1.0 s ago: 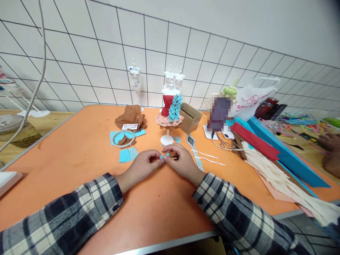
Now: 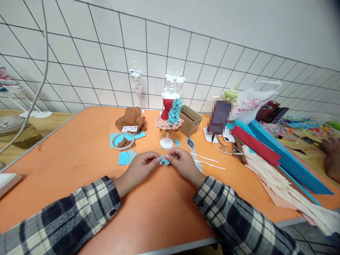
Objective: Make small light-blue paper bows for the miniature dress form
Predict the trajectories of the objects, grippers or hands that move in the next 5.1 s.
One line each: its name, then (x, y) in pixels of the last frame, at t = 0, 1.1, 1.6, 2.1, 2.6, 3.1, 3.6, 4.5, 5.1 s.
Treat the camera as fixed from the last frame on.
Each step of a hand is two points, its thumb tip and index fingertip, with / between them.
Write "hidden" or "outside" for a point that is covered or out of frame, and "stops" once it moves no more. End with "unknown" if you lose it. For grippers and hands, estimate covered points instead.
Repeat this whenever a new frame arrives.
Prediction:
small light-blue paper bow: (164, 161) (162, 157) (161, 159) (158, 153) (158, 152) (158, 152) (163, 156) stops
left hand: (162, 159)/(163, 164) (162, 156)/(159, 165) (161, 156)/(162, 156) (159, 154)/(158, 156) (160, 152)/(158, 156) (159, 153)/(157, 156) (160, 155)/(160, 159) (160, 158)/(160, 159) (160, 158)/(161, 160)
right hand: (165, 157)/(167, 159) (164, 161)/(163, 155) (165, 161)/(165, 160) (175, 150)/(173, 148) (173, 149)/(172, 148) (175, 147)/(174, 147) (165, 158)/(165, 159) stops

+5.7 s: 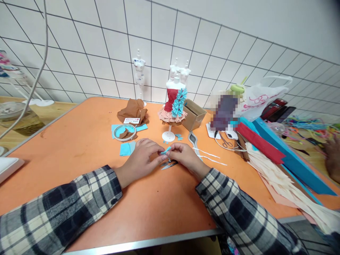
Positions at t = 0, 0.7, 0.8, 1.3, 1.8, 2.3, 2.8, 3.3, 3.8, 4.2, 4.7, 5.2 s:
small light-blue paper bow: (165, 152) (164, 148) (165, 150) (167, 159) (166, 154) stops
left hand: (166, 156)/(165, 155) (162, 149)/(162, 152) (163, 150)/(163, 154) (165, 159)/(165, 163) (163, 156)/(163, 157) (164, 155)/(163, 157) (164, 155)/(163, 159) (165, 155)/(164, 159) (164, 152)/(163, 156) stops
right hand: (165, 153)/(169, 154) (165, 152)/(165, 151) (165, 152)/(165, 151) (167, 153)/(168, 143) (164, 156)/(164, 153) (166, 154)/(165, 154) (165, 155)/(165, 153) (165, 155)/(166, 153) (178, 151)/(173, 156) (162, 152)/(166, 153) stops

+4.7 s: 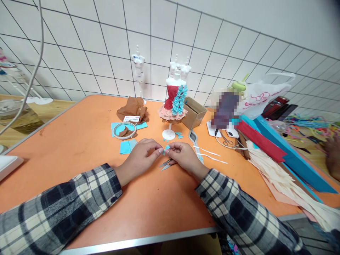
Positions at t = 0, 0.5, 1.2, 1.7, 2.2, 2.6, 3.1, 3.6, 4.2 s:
small light-blue paper bow: (164, 152) (164, 152) (159, 145) (156, 139) (159, 142) (158, 142) (159, 142) stops
black thread snips: (168, 164) (168, 164) (169, 161) (169, 141) (164, 146) (163, 146) (162, 147) (164, 150) (165, 150)
left hand: (163, 150)/(163, 152) (163, 149)/(164, 152) (160, 144)/(160, 146) (155, 139)/(156, 141) (159, 142)/(160, 145) (158, 142)/(158, 145) (159, 144)/(159, 146) (159, 146)/(159, 148) (159, 145)/(160, 149)
right hand: (163, 152)/(166, 151) (164, 152)/(167, 152) (168, 164)/(171, 160) (171, 149)/(171, 147) (165, 153)/(166, 152) (165, 153)/(166, 153) (165, 153)/(165, 153) (162, 155)/(164, 153) (161, 155)/(165, 151)

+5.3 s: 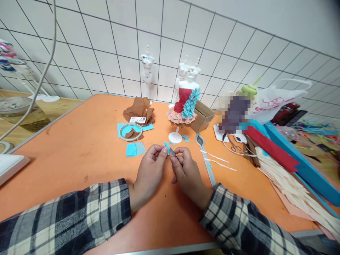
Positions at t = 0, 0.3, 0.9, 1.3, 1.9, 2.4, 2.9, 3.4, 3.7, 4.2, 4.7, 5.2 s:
small light-blue paper bow: (168, 149) (172, 151) (175, 156) (172, 154) (165, 150) (160, 145) (163, 149) (166, 149) (167, 148) (169, 151) (173, 154) (173, 152)
black thread snips: (174, 154) (188, 149) (187, 150) (187, 149) (191, 150) (184, 151) (175, 167) stops
left hand: (167, 149)/(167, 151) (170, 150)/(171, 154) (175, 155)/(174, 158) (173, 153)/(173, 157) (164, 149)/(165, 153) (159, 144)/(158, 147) (163, 146)/(162, 150) (167, 148)/(166, 151) (169, 151)/(166, 151) (170, 151)/(169, 151) (174, 153)/(174, 156) (172, 150)/(171, 149)
right hand: (171, 159)/(172, 157) (180, 151)/(180, 145) (178, 154)/(178, 155) (181, 151)/(177, 152) (183, 152)/(181, 150) (175, 161)/(176, 148) (180, 159)/(177, 158) (210, 116)/(204, 111) (210, 115)/(207, 113) (202, 134)/(197, 132) (177, 150)/(174, 144) (175, 150)/(177, 150)

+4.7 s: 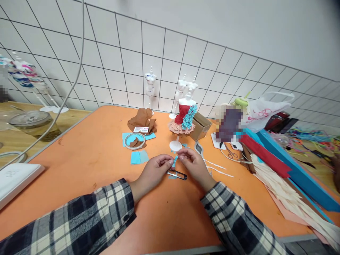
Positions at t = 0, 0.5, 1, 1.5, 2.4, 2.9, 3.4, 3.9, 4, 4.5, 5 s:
left hand: (175, 161)/(175, 163) (174, 158)/(173, 157) (172, 158)/(170, 159) (176, 161)/(174, 159) (173, 161)/(171, 163) (174, 163)/(171, 167) (175, 162)/(174, 167) (177, 167)/(175, 170) (177, 166)/(175, 172) (173, 159)/(171, 168) (175, 163)/(172, 166)
right hand: (178, 157)/(176, 152) (177, 157)/(178, 158) (174, 160)/(176, 162) (176, 157)/(178, 157) (174, 162)/(174, 163) (175, 162)/(175, 163) (175, 162)/(174, 164) (176, 160)/(175, 161) (175, 160)/(176, 162) (174, 160)/(176, 162) (175, 158)/(174, 158)

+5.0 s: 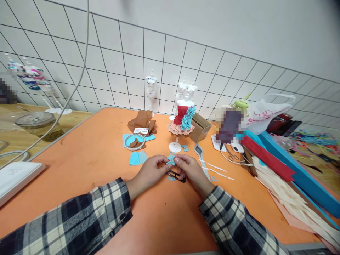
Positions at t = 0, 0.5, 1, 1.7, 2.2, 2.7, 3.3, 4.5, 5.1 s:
small light-blue paper bow: (171, 160) (170, 163) (169, 161) (174, 165) (172, 166) (172, 166) (174, 164) (173, 169) (173, 166)

